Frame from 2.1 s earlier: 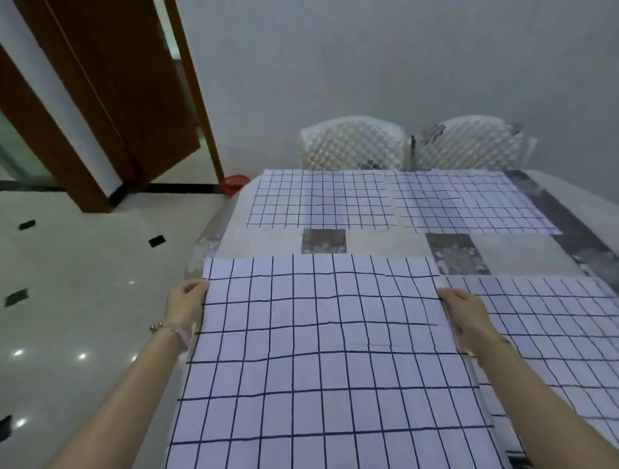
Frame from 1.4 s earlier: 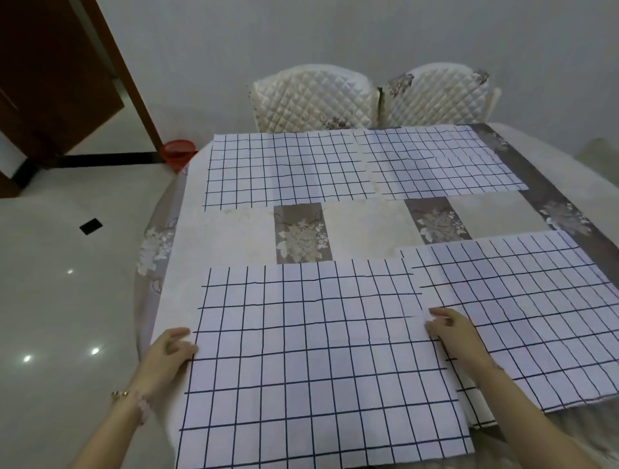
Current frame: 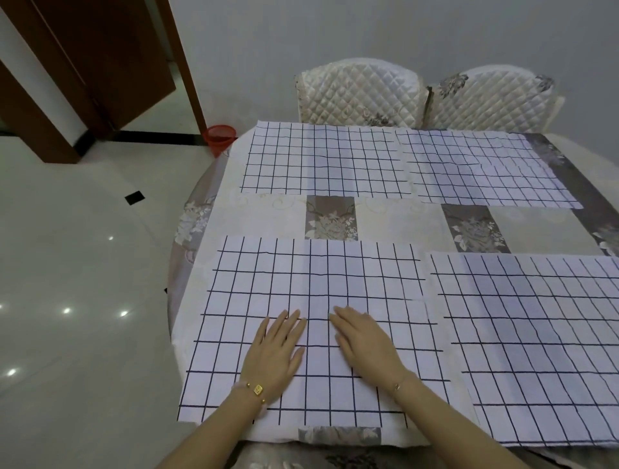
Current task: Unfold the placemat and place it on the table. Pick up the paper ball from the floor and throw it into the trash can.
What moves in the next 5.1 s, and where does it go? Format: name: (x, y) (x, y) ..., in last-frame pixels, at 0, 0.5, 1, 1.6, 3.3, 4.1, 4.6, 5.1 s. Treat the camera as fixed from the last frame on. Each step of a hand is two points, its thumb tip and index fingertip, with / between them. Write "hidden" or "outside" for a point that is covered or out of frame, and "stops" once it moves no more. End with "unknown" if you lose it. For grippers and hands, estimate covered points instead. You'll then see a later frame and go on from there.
left hand: (299, 342)/(297, 327) (299, 344)/(298, 323) (285, 332)/(288, 318) (250, 318)/(254, 291) unknown
right hand: (339, 335)/(333, 321) (396, 277)/(399, 261) (359, 377)/(351, 360) (364, 370)/(356, 340) unknown

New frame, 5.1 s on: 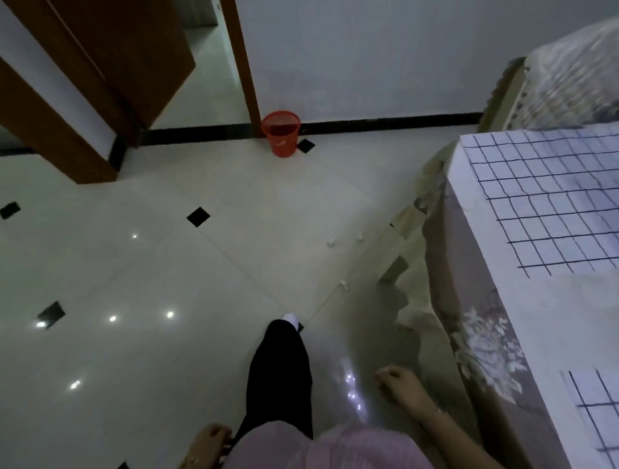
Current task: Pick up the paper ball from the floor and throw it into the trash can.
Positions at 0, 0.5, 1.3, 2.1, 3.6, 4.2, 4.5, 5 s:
crumpled white paper ball: (343, 285) (343, 285) (343, 283) (356, 272) (331, 226) (314, 186) (303, 132) (289, 79)
crumpled white paper ball: (331, 243) (331, 243) (331, 243) (331, 243) (233, 208) (200, 171) (215, 135) (229, 66)

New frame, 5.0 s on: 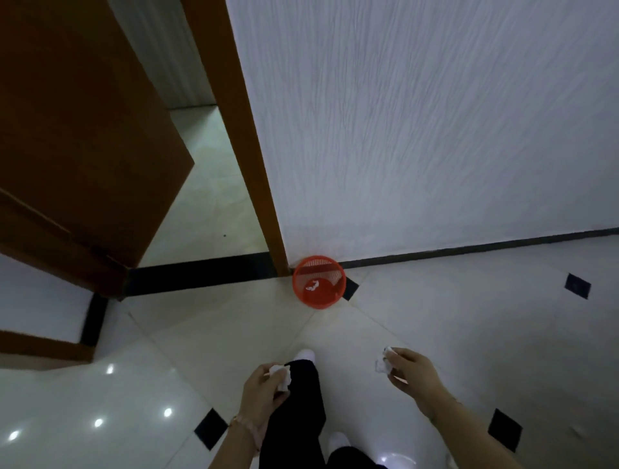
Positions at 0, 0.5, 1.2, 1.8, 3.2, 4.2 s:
crumpled white paper ball: (384, 362) (341, 313) (328, 284) stops
crumpled white paper ball: (281, 377) (283, 303) (312, 281) stops
crumpled white paper ball: (577, 431) (577, 431) (577, 431) (577, 431) (500, 466) outside
crumpled white paper ball: (575, 429) (575, 429) (575, 429) (575, 429) (575, 429) (554, 433)
left hand: (286, 374)/(288, 374) (291, 262)/(291, 264) (285, 298)/(284, 301) unknown
right hand: (386, 351)/(381, 355) (344, 266)/(341, 269) (400, 371)/(394, 370) outside (512, 461)/(512, 459) outside

